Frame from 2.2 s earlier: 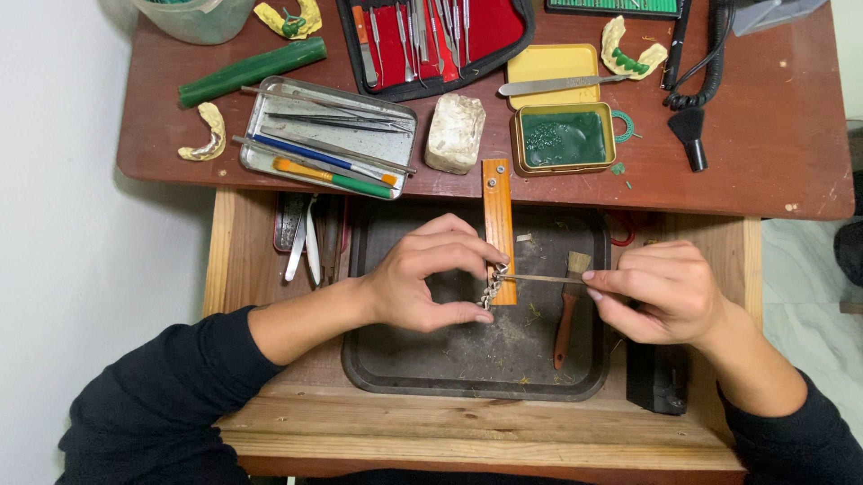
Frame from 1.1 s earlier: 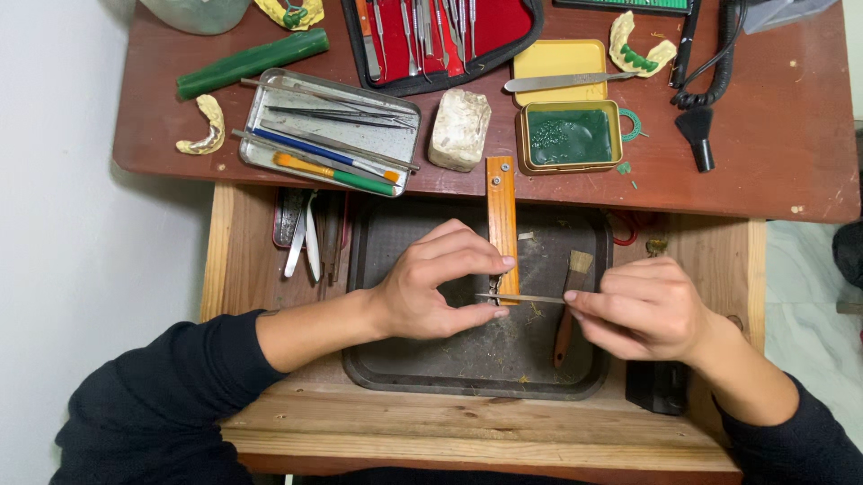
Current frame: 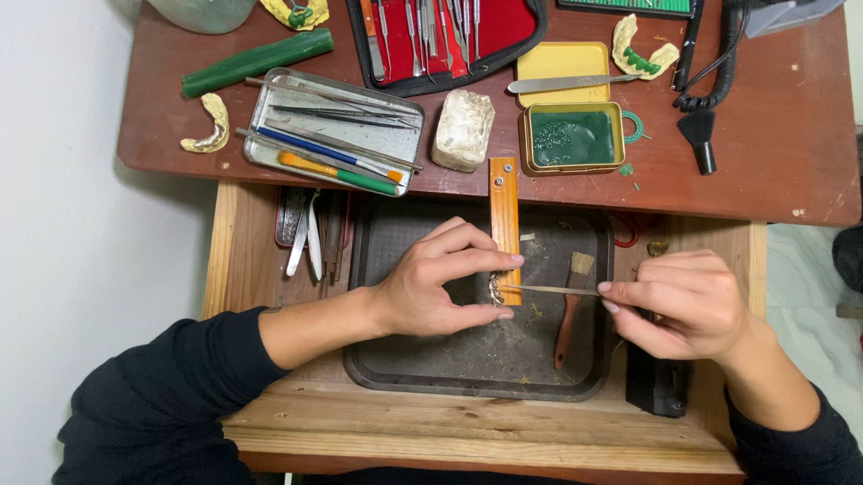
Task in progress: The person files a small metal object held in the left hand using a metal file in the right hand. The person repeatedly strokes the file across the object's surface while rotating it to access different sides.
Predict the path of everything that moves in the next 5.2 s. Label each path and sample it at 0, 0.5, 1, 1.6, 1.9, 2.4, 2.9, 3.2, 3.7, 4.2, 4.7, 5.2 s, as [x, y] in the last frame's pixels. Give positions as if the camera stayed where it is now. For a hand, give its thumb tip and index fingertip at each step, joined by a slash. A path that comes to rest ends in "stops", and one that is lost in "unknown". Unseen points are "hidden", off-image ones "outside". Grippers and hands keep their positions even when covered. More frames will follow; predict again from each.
small silver dental grill: [494, 288] [495, 287] [495, 287] [494, 280] [493, 280] [494, 278] [490, 280] [490, 283] [497, 290] [484, 286] [483, 294] [478, 304]
left hand: [513, 312]/[519, 261] [513, 313]/[518, 258] [513, 313]/[517, 258] [511, 314]/[508, 252] [510, 314]/[506, 253] [509, 311]/[503, 252] [508, 302]/[510, 255] [505, 304]/[505, 257] [507, 311]/[489, 296] [499, 288]/[492, 261] [495, 289]/[496, 277] [498, 294]/[497, 288]

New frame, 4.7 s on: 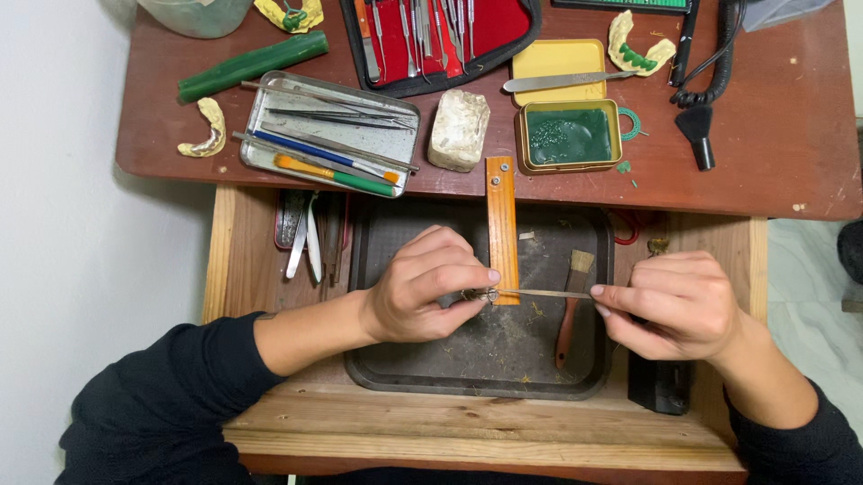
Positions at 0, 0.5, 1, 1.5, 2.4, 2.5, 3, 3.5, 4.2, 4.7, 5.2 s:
small silver dental grill: [480, 294] [475, 305] [473, 310] [480, 300] [492, 283] [482, 280] [494, 290] [497, 275] [489, 267] [497, 275] [500, 279]
thin metal file: [553, 294] [550, 295] [552, 297] [557, 298] [562, 285] [563, 287] [555, 301] [564, 266] [550, 270] [550, 280] [547, 279]
left hand: [492, 289]/[492, 277] [494, 294]/[493, 288] [484, 288]/[497, 283] [495, 291]/[494, 286] [505, 293]/[484, 292] [502, 298]/[490, 268] [503, 309]/[492, 289] [495, 281]/[486, 253] [489, 296]/[494, 240] [509, 290]/[503, 256] [510, 300]/[504, 256]
right hand: [599, 302]/[597, 290] [594, 309]/[597, 296] [598, 312]/[599, 299] [605, 307]/[605, 299] [608, 295]/[608, 287] [610, 296]/[610, 288] [599, 309]/[598, 296] [607, 282]/[611, 272] [595, 284]/[597, 274] [596, 296]/[593, 284] [595, 294]/[592, 282]

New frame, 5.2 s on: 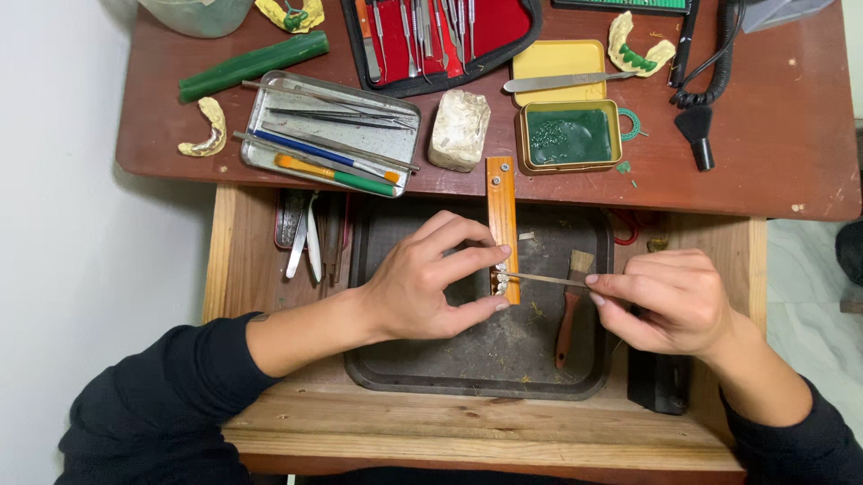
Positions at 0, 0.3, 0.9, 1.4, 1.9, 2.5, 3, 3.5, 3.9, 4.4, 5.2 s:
thin metal file: [547, 279] [555, 287] [521, 289] [524, 287] [534, 291] [556, 285] [520, 286] [523, 287] [534, 292] [528, 289] [526, 286]
right hand: [595, 293]/[592, 282] [599, 299]/[598, 287] [570, 297]/[562, 296] [570, 297]/[560, 296] [579, 304]/[580, 292] [603, 300]/[604, 289] [567, 303]/[556, 300] [572, 304]/[563, 303] [580, 310]/[579, 295] [574, 304]/[571, 290] [568, 300]/[572, 290]

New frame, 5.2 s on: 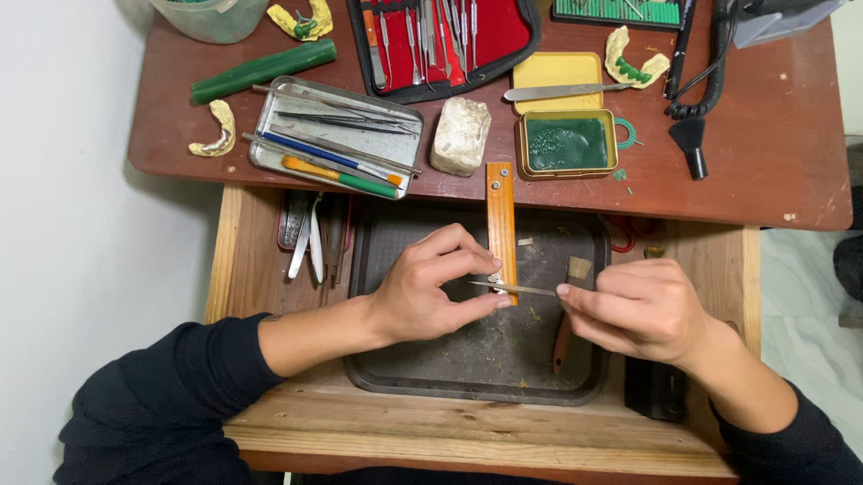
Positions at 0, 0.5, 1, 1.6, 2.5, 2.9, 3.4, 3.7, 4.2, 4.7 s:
right hand: [564, 302]/[567, 292] [567, 289]/[563, 292] [568, 290]/[560, 288] [560, 290]/[555, 291] [576, 276]/[569, 274] [554, 286]/[544, 285] [560, 281]/[553, 280] [565, 277]/[558, 276] [570, 282]/[562, 280] [563, 291]/[551, 290]

